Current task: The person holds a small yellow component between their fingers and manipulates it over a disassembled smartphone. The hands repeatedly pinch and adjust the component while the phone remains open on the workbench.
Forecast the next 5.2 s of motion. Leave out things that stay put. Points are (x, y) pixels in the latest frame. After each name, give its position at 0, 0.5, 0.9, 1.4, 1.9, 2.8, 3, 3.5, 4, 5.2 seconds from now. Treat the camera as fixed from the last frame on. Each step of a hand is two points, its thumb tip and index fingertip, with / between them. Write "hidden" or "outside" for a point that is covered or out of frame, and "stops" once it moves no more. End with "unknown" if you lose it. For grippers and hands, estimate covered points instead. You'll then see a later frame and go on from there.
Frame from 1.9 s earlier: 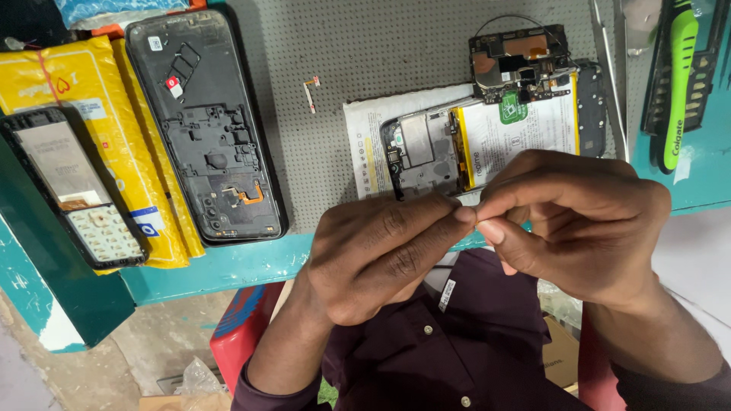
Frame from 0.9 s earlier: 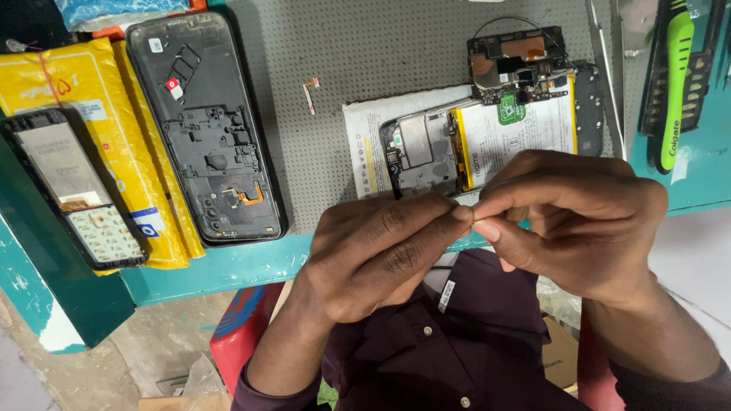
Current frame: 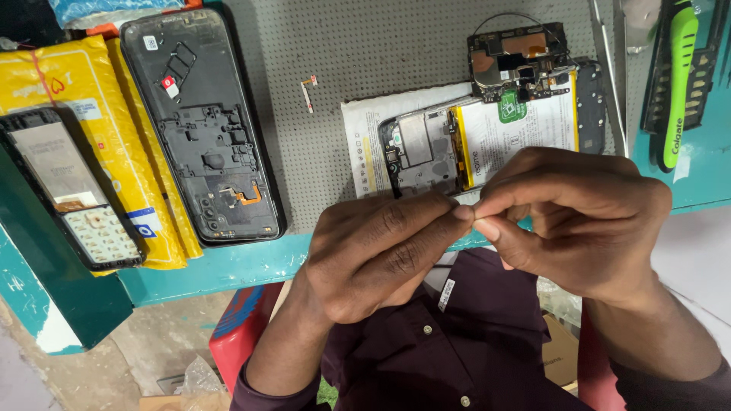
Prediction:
small yellow flex cable component: (473, 220) (474, 218) (477, 219) (478, 219) (474, 224) (480, 237) stops
left hand: (452, 224)/(461, 210) (446, 226)/(461, 211) (455, 224)/(466, 210) (461, 227)/(468, 209) (462, 227)/(462, 208) (461, 237)/(469, 231) (463, 241)/(466, 234) (463, 243)/(469, 236) (462, 239)/(469, 232) (459, 234)/(470, 223)
right hand: (479, 214)/(485, 196) (480, 214)/(486, 195) (481, 212)/(489, 197) (484, 218)/(490, 200) (486, 221)/(489, 197) (494, 235)/(491, 215) (490, 239)/(494, 215) (485, 239)/(493, 214) (479, 234)/(491, 212) (478, 237)/(494, 214)

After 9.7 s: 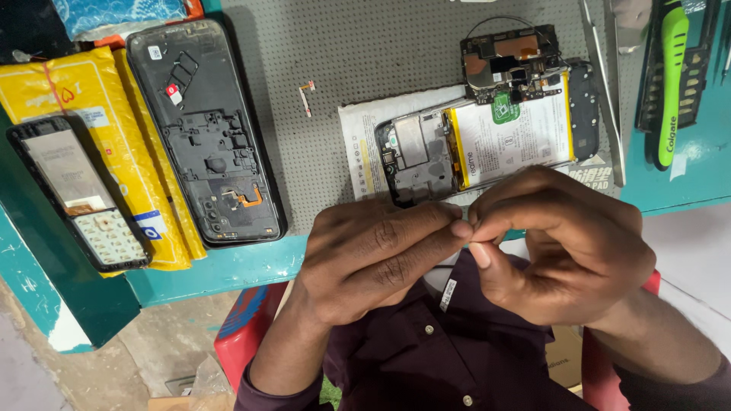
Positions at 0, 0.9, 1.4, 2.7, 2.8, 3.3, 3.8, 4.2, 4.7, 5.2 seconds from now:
small yellow flex cable component: (469, 241) (477, 232) (478, 234) (457, 216) (459, 212) (467, 211) (473, 228) (472, 238) (462, 246) (454, 250)
left hand: (451, 240)/(459, 230) (457, 245)/(467, 232) (458, 249)/(464, 240) (446, 233)/(448, 221) (447, 230)/(449, 216) (444, 228)/(464, 212) (443, 234)/(464, 231) (450, 230)/(460, 228) (437, 235)/(445, 231) (437, 241)/(442, 230)
right hand: (467, 239)/(480, 220) (465, 233)/(482, 220) (481, 241)/(482, 236) (456, 218)/(465, 208) (460, 215)/(469, 205) (472, 210)/(478, 195) (484, 224)/(477, 206) (487, 243)/(487, 219) (462, 237)/(475, 217) (456, 244)/(467, 216)

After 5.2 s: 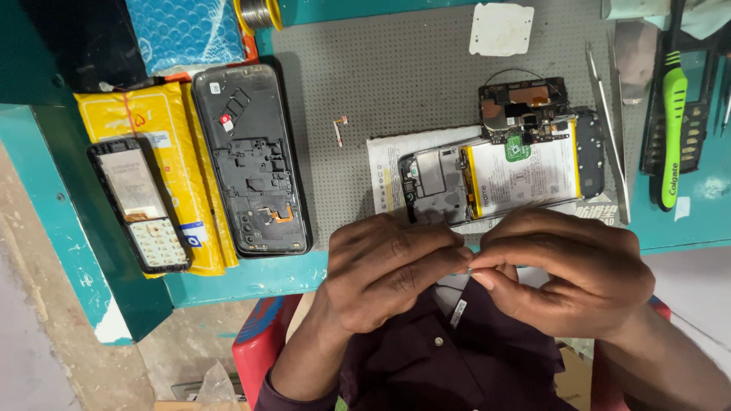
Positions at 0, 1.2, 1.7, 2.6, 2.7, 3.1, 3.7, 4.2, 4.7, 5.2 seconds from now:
small yellow flex cable component: (469, 269) (460, 261) (461, 259) (460, 261) (460, 260) (460, 261) (458, 258) (461, 258) (459, 271) (461, 273)
left hand: (456, 261)/(461, 252) (451, 251)/(456, 240) (456, 248)/(457, 238) (449, 248)/(455, 237) (448, 246)/(458, 239) (448, 246)/(457, 242) (449, 255)/(455, 241) (442, 248)/(449, 238) (448, 253)/(455, 244) (458, 261)/(456, 250)
right hand: (471, 266)/(482, 244) (462, 259)/(471, 243) (461, 253)/(470, 242) (464, 256)/(473, 242) (462, 254)/(471, 242) (463, 262)/(473, 246) (458, 252)/(469, 242) (461, 261)/(471, 242) (458, 268)/(474, 253) (461, 273)/(471, 254)

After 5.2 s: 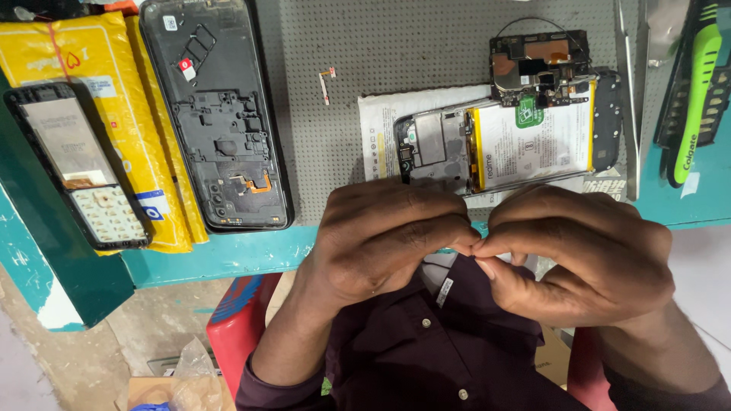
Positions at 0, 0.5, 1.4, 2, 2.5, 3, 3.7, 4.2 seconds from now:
small yellow flex cable component: (473, 255) (471, 255) (477, 255) (482, 253) (498, 247) (482, 247) (484, 252) (478, 255)
left hand: (470, 241)/(469, 229) (470, 243)/(467, 230) (458, 241)/(464, 232) (452, 260)/(470, 233) (465, 260)/(490, 245) (479, 270)/(491, 269) (482, 270)/(481, 272) (486, 268)/(491, 279)
right hand: (471, 253)/(485, 233) (461, 256)/(490, 237) (455, 262)/(490, 241) (468, 253)/(495, 235) (490, 251)/(501, 235) (493, 261)/(495, 251) (508, 267)/(503, 249) (518, 259)/(518, 244)

